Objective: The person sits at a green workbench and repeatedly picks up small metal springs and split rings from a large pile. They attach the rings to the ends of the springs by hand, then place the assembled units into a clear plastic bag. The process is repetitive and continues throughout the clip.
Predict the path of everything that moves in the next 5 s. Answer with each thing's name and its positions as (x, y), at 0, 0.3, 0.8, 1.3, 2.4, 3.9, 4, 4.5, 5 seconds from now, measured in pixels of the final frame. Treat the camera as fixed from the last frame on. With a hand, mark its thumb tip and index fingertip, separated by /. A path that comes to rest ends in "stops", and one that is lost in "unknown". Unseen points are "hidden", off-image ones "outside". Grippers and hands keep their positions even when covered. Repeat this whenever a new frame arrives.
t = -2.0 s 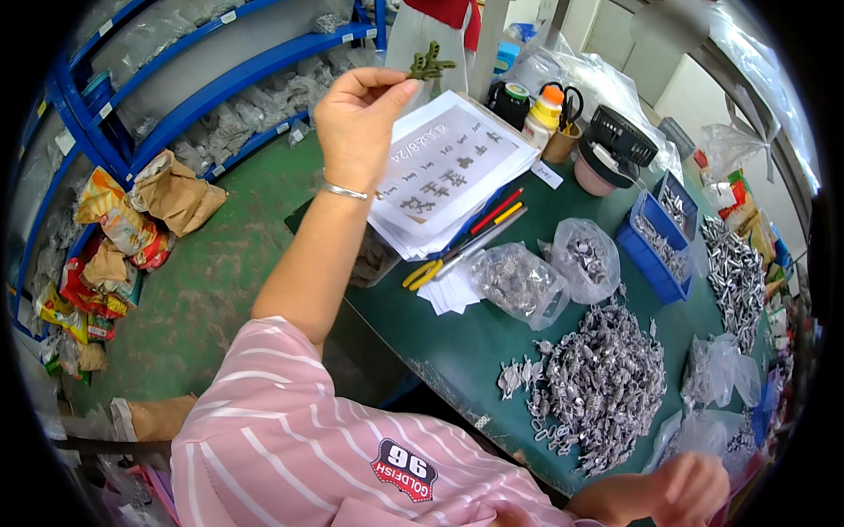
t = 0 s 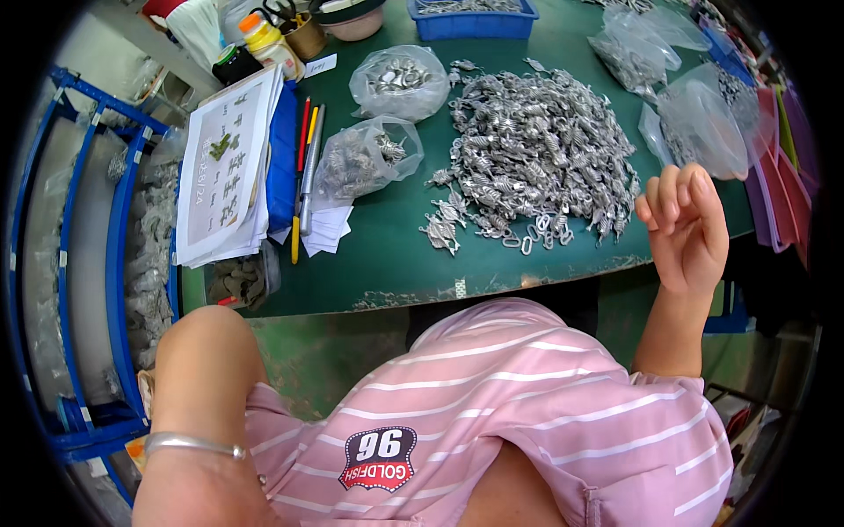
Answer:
clear plastic bag of ribbed metal parts: (365, 159) (365, 159) (365, 159) (365, 159) (365, 159) (351, 158) (348, 162) (333, 111) (359, 158)
silver spring-like metal piece: hidden hidden hidden (522, 201) (505, 225) hidden hidden hidden hidden
left hand: outside outside outside (471, 226)/(460, 195) (477, 221)/(485, 220) (390, 165)/(362, 147) (382, 166)/(362, 145) (295, 114)/(277, 103) (332, 154)/(315, 141)
right hand: (702, 174)/(688, 202) (641, 180)/(634, 195) (543, 183)/(550, 165) (521, 213)/(534, 173) (509, 237)/(516, 208) (401, 148)/(400, 146) (398, 148)/(392, 144) (347, 80)/(356, 81) (350, 120)/(360, 116)

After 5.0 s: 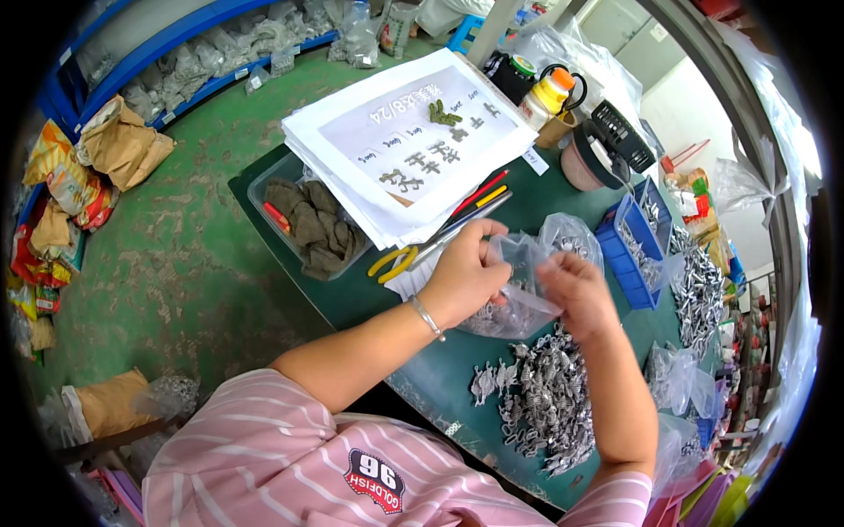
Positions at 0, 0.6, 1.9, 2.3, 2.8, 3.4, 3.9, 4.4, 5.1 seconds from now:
clear plastic bag of ribbed metal parts: (514, 287) (529, 252) (516, 271) stops
silver spring-like metal piece: hidden hidden hidden (523, 388) (527, 400) (529, 400) (535, 403) stops
left hand: (510, 265)/(504, 231) (515, 245)/(505, 207) (494, 334)/(493, 294) (515, 381)/(518, 375) (523, 395)/(526, 389) (521, 393)/(524, 390) (522, 398)/(529, 391) (520, 399)/(527, 393) (516, 400)/(521, 395)
right hand: (544, 261)/(548, 265) (556, 222)/(557, 223) (524, 358)/(526, 346) (523, 396)/(540, 385) (522, 411)/(535, 396) (530, 409)/(546, 400) (536, 416)/(546, 411) stops

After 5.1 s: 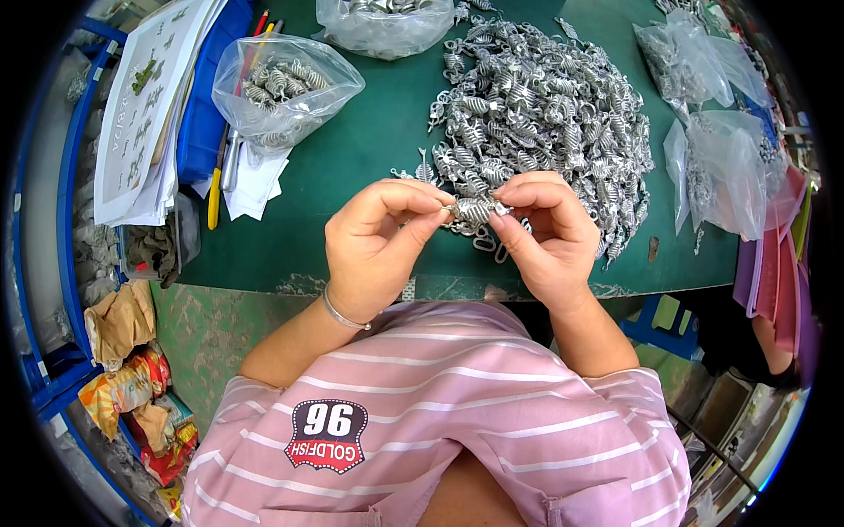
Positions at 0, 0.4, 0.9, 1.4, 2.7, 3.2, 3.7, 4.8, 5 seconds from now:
silver spring-like metal piece: (473, 208) (473, 209) (467, 206) (465, 211) (386, 227) (332, 230) (366, 204) (401, 233) (396, 233)
right hand: (493, 219)/(505, 197) (493, 225)/(501, 198) (487, 226)/(495, 210) (483, 227)/(492, 211) (454, 262)/(441, 252) (436, 212)/(423, 200) (490, 201)/(487, 169) (492, 208)/(492, 193) (491, 210)/(492, 198)

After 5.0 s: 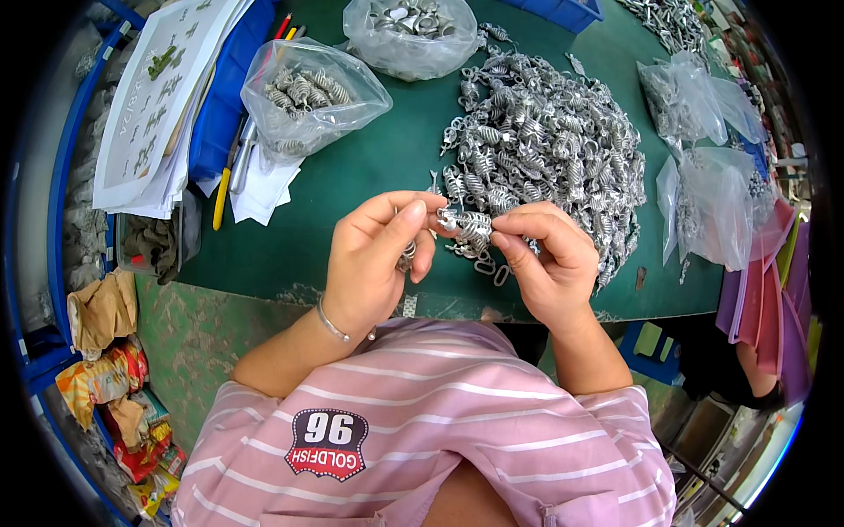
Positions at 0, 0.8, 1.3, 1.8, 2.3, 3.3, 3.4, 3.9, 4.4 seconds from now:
silver spring-like metal piece: (406, 252) (404, 218) (485, 208) (497, 221) (504, 220) (500, 239) (567, 229) (720, 182) hidden
left hand: (413, 203)/(441, 201) (425, 216)/(429, 187) (467, 219)/(477, 201) (466, 216)/(471, 209) (473, 241)/(480, 231) (455, 253)/(472, 293) (457, 256)/(470, 292) (459, 262)/(462, 286) (453, 253)/(456, 276)
right hand: (497, 236)/(500, 225) (552, 196)/(554, 185) (502, 217)/(503, 196) (485, 244)/(494, 186) (474, 238)/(490, 207) (493, 252)/(488, 223) (531, 235)/(524, 206) (704, 174)/(709, 170) (682, 110)/(688, 107)

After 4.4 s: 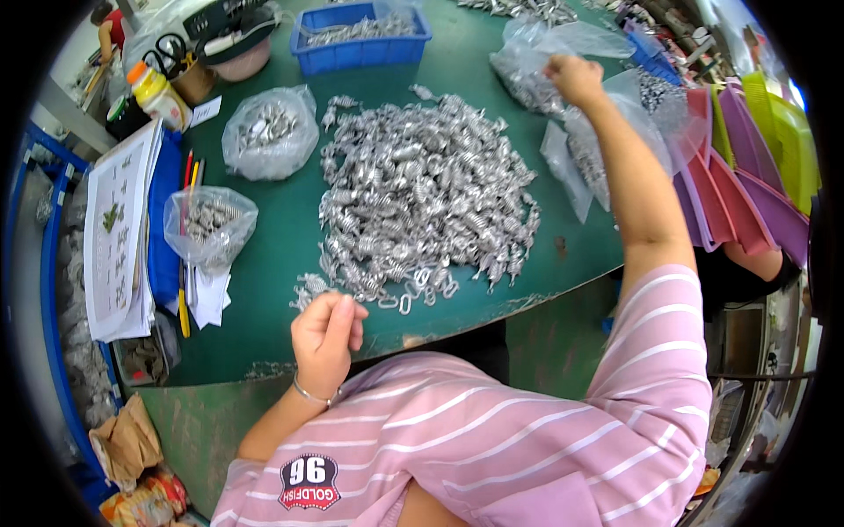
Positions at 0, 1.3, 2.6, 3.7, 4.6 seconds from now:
left hand: (344, 300)/(359, 317) (360, 278)/(366, 265) (372, 292)/(362, 273) (328, 238)/(325, 226) (349, 252)/(355, 243)
right hand: (540, 71)/(547, 65) (397, 273)/(398, 250) (407, 280)/(406, 268) (407, 212)/(403, 198) (409, 259)/(407, 252)

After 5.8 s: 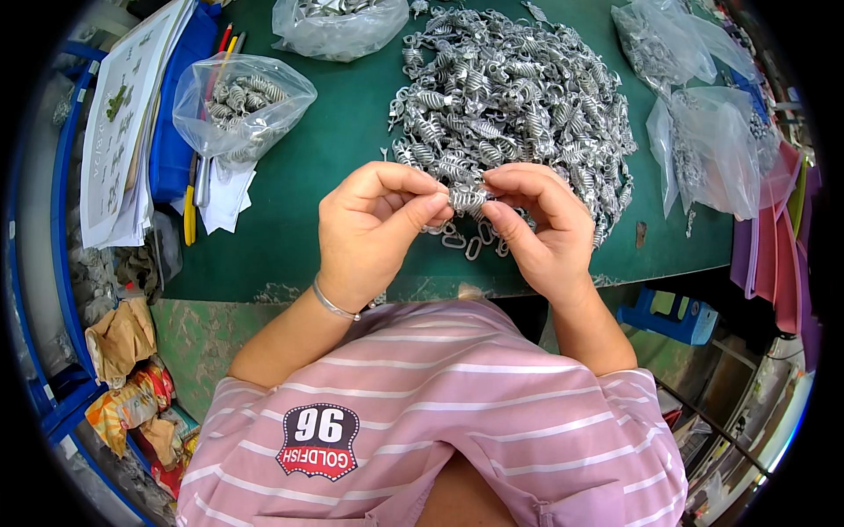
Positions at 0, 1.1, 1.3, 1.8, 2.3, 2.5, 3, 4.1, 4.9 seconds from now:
silver spring-like metal piece: (467, 200) (465, 165) hidden hidden hidden hidden hidden hidden hidden
silver spring-like metal piece: hidden hidden hidden (469, 161) (461, 182) (464, 184) (470, 182) (463, 180) (460, 191)
left hand: (439, 198)/(432, 184) (416, 182)/(418, 140) (442, 184)/(449, 156) (463, 180)/(450, 144) (436, 188)/(428, 153) (441, 190)/(429, 154) (437, 180)/(435, 169) (434, 196)/(423, 167) (441, 206)/(441, 182)
right hand: (487, 210)/(498, 188) (508, 173)/(512, 172) (488, 131)/(490, 109) (465, 173)/(472, 135) (482, 196)/(493, 164) (483, 191)/(494, 171) (488, 192)/(497, 176) (487, 192)/(494, 170) (481, 195)/(477, 171)

